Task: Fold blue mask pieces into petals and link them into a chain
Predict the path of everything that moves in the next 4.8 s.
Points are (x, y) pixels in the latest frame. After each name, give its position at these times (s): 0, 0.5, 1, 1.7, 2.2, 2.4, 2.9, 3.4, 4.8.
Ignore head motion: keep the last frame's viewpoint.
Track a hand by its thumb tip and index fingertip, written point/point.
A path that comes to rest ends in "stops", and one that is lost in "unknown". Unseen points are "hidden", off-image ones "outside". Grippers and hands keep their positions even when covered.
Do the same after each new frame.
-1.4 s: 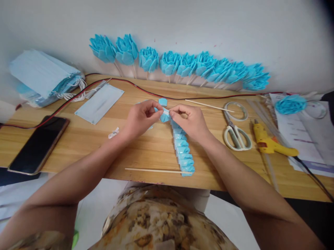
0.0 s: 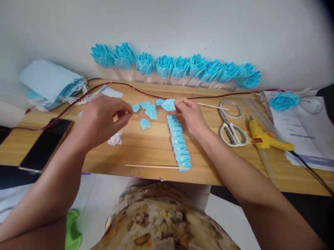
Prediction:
folded blue mask petal: (169, 105) (167, 106) (165, 105) (164, 102) (170, 117) (173, 111) (165, 101) (160, 104) (165, 111)
left hand: (131, 113)/(131, 117) (113, 130)/(112, 131) (150, 110)/(152, 108) (162, 104)/(159, 105) (166, 117)/(163, 118) (171, 106)/(165, 115) (163, 99)/(164, 105) (157, 101)/(158, 108) (162, 108)/(163, 115)
right hand: (175, 103)/(176, 109) (172, 103)/(173, 108) (172, 103)/(171, 108) (177, 99)/(171, 101) (171, 111)/(168, 107) (176, 103)/(174, 99) (177, 108)/(174, 108) (173, 116)/(173, 117) (168, 114)/(168, 107)

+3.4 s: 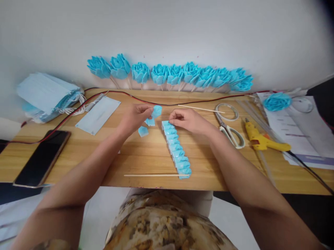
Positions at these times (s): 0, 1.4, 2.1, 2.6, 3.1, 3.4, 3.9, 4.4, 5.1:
folded blue mask petal: (157, 111) (161, 118) (162, 119) (162, 117) (162, 119) (165, 116) stops
left hand: (153, 109)/(155, 115) (158, 116)/(160, 122) (160, 116)/(161, 123) (164, 122)/(167, 112) (164, 122)/(165, 108) (165, 120)/(165, 113) (162, 122)/(158, 125) stops
right hand: (169, 122)/(170, 124) (165, 121)/(164, 114) (166, 121)/(165, 114) (166, 121)/(164, 114) (164, 123)/(161, 113) (167, 120)/(163, 110) (165, 122)/(161, 112) (168, 122)/(162, 107) (169, 121)/(162, 113)

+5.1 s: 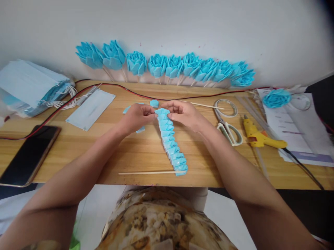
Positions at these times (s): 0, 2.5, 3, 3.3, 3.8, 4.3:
folded blue mask petal: (154, 103) (154, 103) (154, 103) (153, 104) (160, 98) (158, 108)
right hand: (166, 117)/(160, 108) (172, 107)/(168, 106) (159, 106)/(156, 103) (159, 105)/(158, 107) (163, 106)/(166, 107) (164, 119)/(161, 117)

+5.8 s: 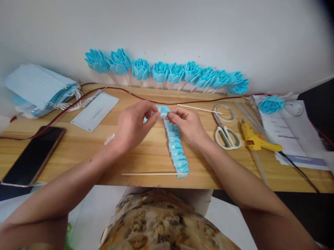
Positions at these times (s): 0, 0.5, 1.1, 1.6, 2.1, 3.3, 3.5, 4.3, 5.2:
left hand: (156, 113)/(155, 113) (160, 119)/(161, 117) (159, 120)/(159, 121) (159, 122)/(161, 121) (157, 119)/(158, 123) (161, 113)/(157, 120) (162, 120)/(157, 123) (163, 119)/(160, 121) (160, 119)/(161, 119)
right hand: (168, 114)/(166, 118) (167, 117)/(165, 120) (166, 120)/(163, 122) stops

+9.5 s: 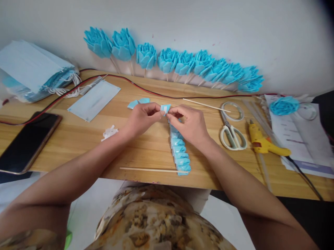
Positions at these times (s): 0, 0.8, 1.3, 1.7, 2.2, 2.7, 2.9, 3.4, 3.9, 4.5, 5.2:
folded blue mask petal: (165, 109) (165, 110) (165, 110) (164, 110) (164, 108) (105, 51) (105, 51) (117, 59) (115, 60) (114, 59) (161, 100)
left hand: (166, 113)/(159, 119) (166, 114)/(161, 120) (165, 113)/(160, 119) (165, 113)/(159, 119) (163, 111)/(157, 118) (109, 58)/(102, 73) (106, 59)/(101, 74) (119, 62)/(113, 77) (118, 53)/(114, 79) (119, 58)/(113, 78) (158, 103)/(149, 112)
right hand: (169, 116)/(167, 118) (170, 116)/(167, 119) (171, 116)/(167, 119) (170, 116)/(164, 117) (173, 113)/(167, 114) (134, 122)/(131, 127) (119, 127)/(122, 133) (123, 123)/(112, 126) (114, 128)/(114, 134) (106, 120)/(111, 134) (168, 95)/(164, 97)

